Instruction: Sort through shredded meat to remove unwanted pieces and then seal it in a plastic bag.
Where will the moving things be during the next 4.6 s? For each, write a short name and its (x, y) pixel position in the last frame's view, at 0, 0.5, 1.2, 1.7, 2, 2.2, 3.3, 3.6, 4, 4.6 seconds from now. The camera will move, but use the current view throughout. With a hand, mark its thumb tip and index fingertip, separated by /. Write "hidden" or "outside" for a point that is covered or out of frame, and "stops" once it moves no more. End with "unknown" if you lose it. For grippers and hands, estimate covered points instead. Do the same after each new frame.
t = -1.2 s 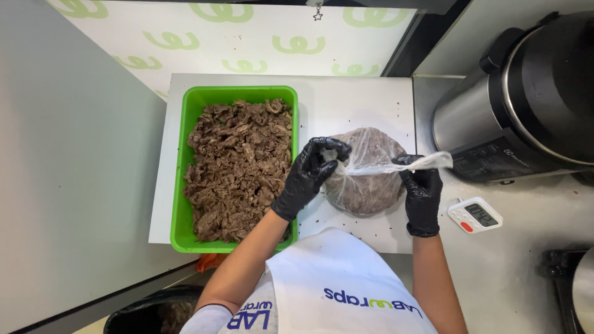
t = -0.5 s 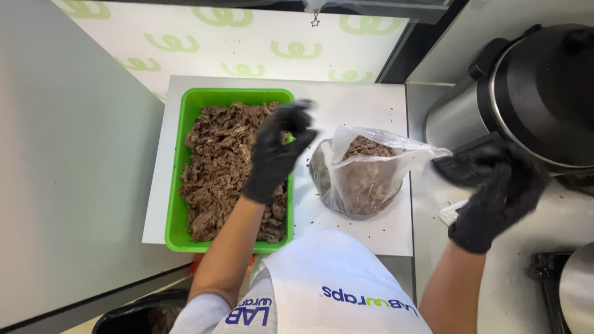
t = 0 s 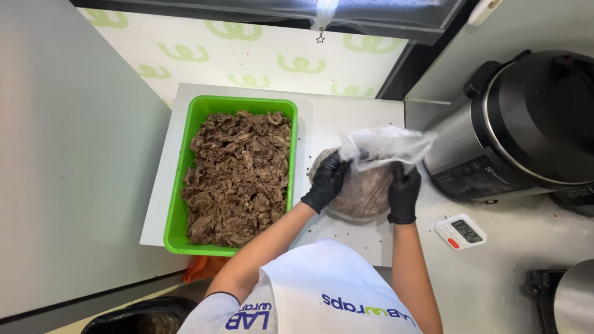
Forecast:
clear plastic bag of shredded meat: (363, 178) (361, 177) (360, 180) (356, 186) (353, 180) (353, 179) (343, 176) (339, 173) (349, 174) (346, 180)
left hand: (350, 162)/(353, 156) (342, 154)/(337, 147) (329, 164)/(336, 159) (342, 156)/(344, 166) (351, 164)/(350, 152) (377, 160)/(372, 145) (363, 165)/(357, 147) (367, 179)/(366, 168) (365, 159)/(364, 146) (358, 166)/(358, 155)
right hand: (395, 161)/(396, 159) (402, 155)/(401, 156) (395, 162)/(395, 154) (371, 156)/(371, 155) (387, 142)/(379, 151) (382, 131)/(377, 127) (381, 166)/(382, 157) (383, 155)/(389, 151) (373, 157)/(368, 156) (368, 178)/(369, 169)

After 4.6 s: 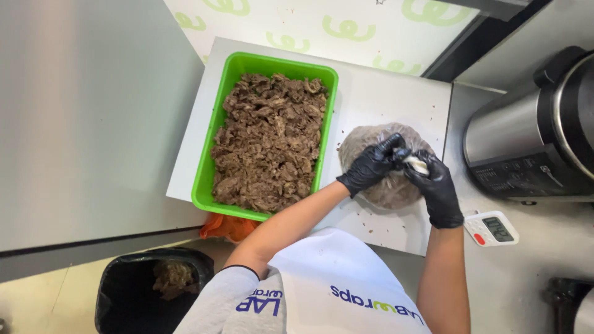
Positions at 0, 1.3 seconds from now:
left hand: (399, 153)/(400, 141) (383, 142)/(375, 143)
right hand: (409, 167)/(411, 157) (423, 171)/(427, 175)

